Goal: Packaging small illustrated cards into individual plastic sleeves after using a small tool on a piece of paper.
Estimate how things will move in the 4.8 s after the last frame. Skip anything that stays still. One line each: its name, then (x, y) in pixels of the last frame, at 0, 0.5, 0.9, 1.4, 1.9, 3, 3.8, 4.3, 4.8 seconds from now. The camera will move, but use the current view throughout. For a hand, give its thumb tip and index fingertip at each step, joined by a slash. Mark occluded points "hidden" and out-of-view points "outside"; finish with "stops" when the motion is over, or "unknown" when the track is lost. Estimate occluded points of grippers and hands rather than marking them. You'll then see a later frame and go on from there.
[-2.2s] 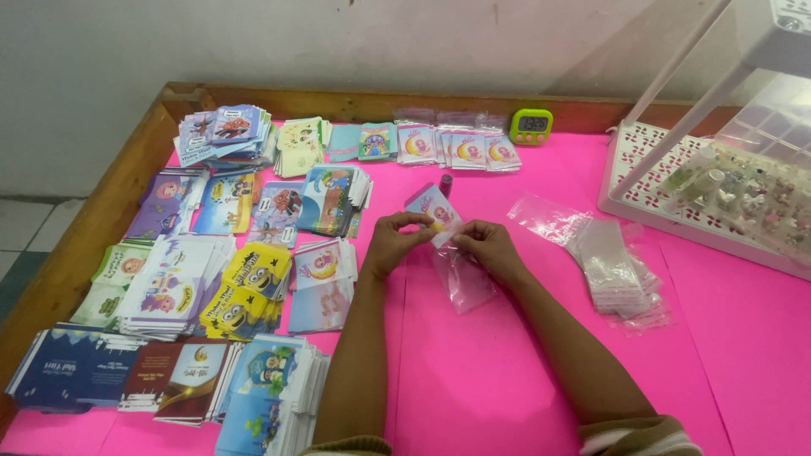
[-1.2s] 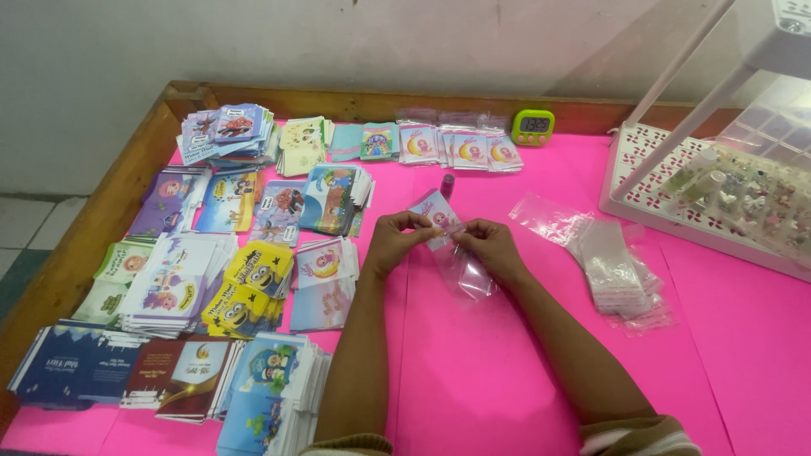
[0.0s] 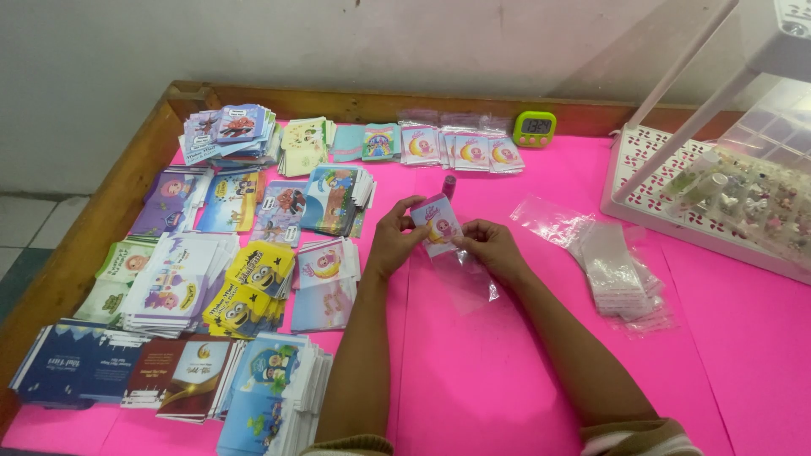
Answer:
folded pink card with moon illustration: (437, 227) (439, 229) (447, 242) (454, 255) (461, 264) (465, 266) (429, 228) (411, 217) (398, 204)
clear plastic sleeve: (465, 271) (464, 269) (461, 266) (461, 264) (464, 269) (467, 268) (427, 220) (409, 211) (400, 200)
left hand: (428, 231)/(427, 196) (427, 232)/(427, 200) (427, 226)/(434, 213) (437, 231)/(441, 229) (445, 240)/(445, 233) (449, 248)/(452, 238) (418, 228)/(414, 196) (404, 217)/(397, 198) (397, 218)/(400, 217)
right hand: (452, 241)/(455, 235) (451, 247)/(453, 221) (452, 244)/(455, 219) (454, 245)/(457, 218) (454, 239)/(457, 225) (459, 235)/(460, 226) (458, 234)/(458, 222) (453, 239)/(451, 230) (452, 239)/(449, 232)

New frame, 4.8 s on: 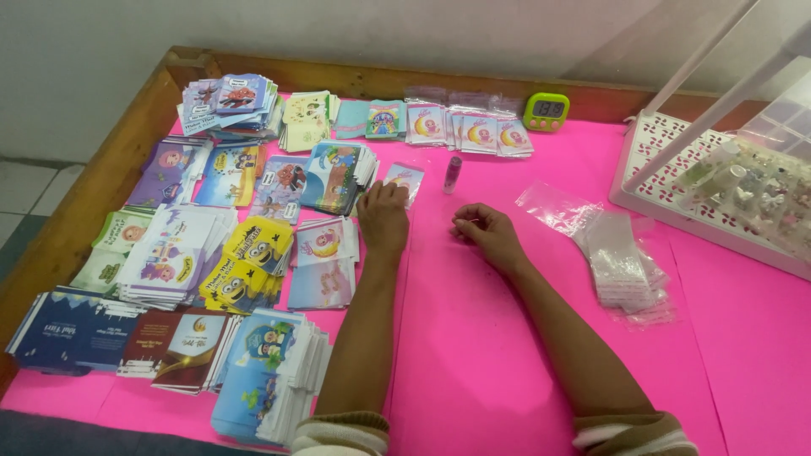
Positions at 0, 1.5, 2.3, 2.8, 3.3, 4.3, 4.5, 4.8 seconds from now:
folded pink card with moon illustration: (403, 184) (394, 166) stops
clear plastic sleeve: (405, 180) (395, 163) stops
unfolded illustrated card with white back: (321, 263) (321, 263) (321, 263) (347, 264) (351, 264) (353, 253) (379, 195) (429, 234)
left hand: (402, 199)/(405, 197) (428, 196)/(405, 182) (402, 202)/(398, 199) (352, 249)/(336, 217) (362, 239)/(339, 211) (346, 212)/(343, 197) (375, 204)/(378, 191) (414, 203)/(414, 183)

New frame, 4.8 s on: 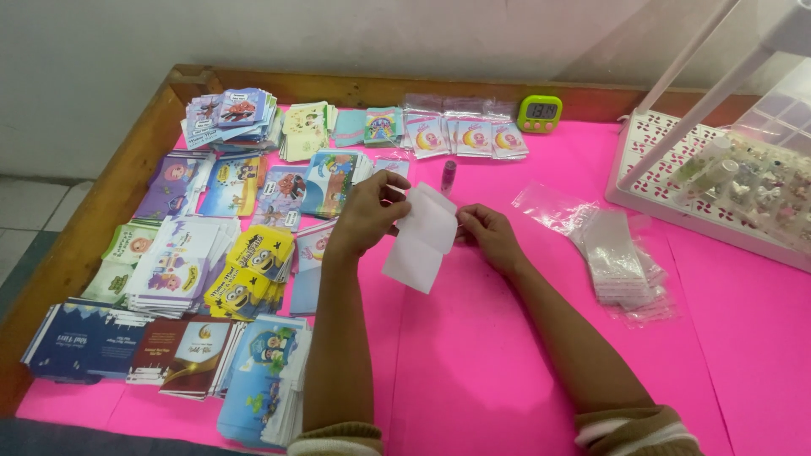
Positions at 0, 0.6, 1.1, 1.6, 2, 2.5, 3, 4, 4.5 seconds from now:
unfolded illustrated card with white back: (422, 237) (442, 247) (444, 249) (438, 247) (436, 248) (438, 255) stops
purple glue stick: (447, 177) (447, 177) (449, 177) (410, 173) (409, 195) (406, 193) (430, 199) (420, 210) (416, 212)
left hand: (408, 207)/(408, 188) (426, 217)/(427, 198) (460, 188)/(439, 169) (410, 178)/(412, 172) (414, 199)/(406, 187) (418, 196)/(403, 172) (434, 209)/(433, 187) (423, 219)/(429, 213) (421, 223)/(425, 220)
right hand: (461, 215)/(454, 216) (470, 220)/(473, 199) (470, 222)/(468, 207) (472, 224)/(465, 219) (471, 226)/(462, 221) (454, 227)/(456, 222) (441, 246)/(447, 232) stops

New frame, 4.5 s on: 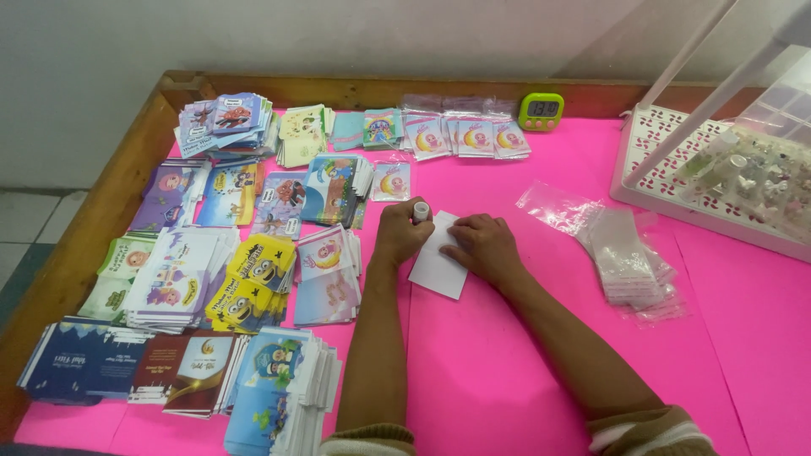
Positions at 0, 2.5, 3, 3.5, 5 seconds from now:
purple glue stick: (419, 214) (461, 195) (431, 186) (412, 183) (434, 187)
left hand: (425, 225)/(428, 222) (466, 208)/(464, 184) (425, 185)/(427, 165) (428, 180)/(423, 185) (424, 218)/(431, 216)

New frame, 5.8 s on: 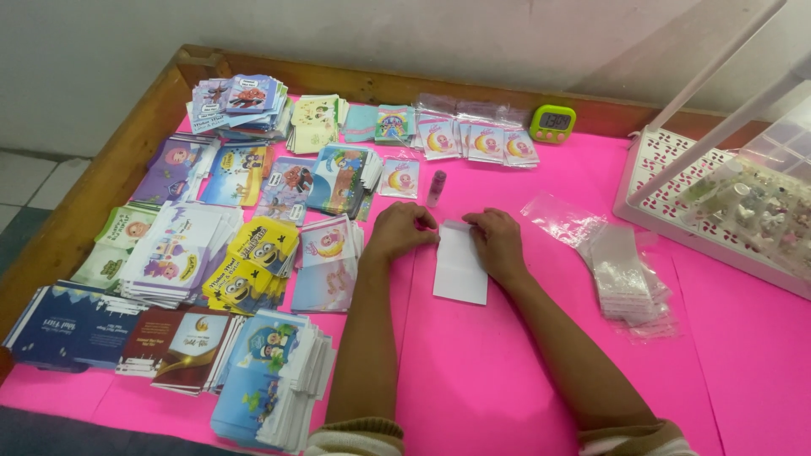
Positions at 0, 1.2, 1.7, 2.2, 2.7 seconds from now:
left hand: (438, 241)/(435, 229) (438, 243)/(435, 233) (438, 259)/(438, 233) (442, 259)/(450, 232) (445, 249)/(452, 232)
right hand: (474, 228)/(466, 217) (473, 228)/(467, 219) (469, 231)/(462, 227) (470, 242)/(457, 237) (470, 250)/(455, 237)

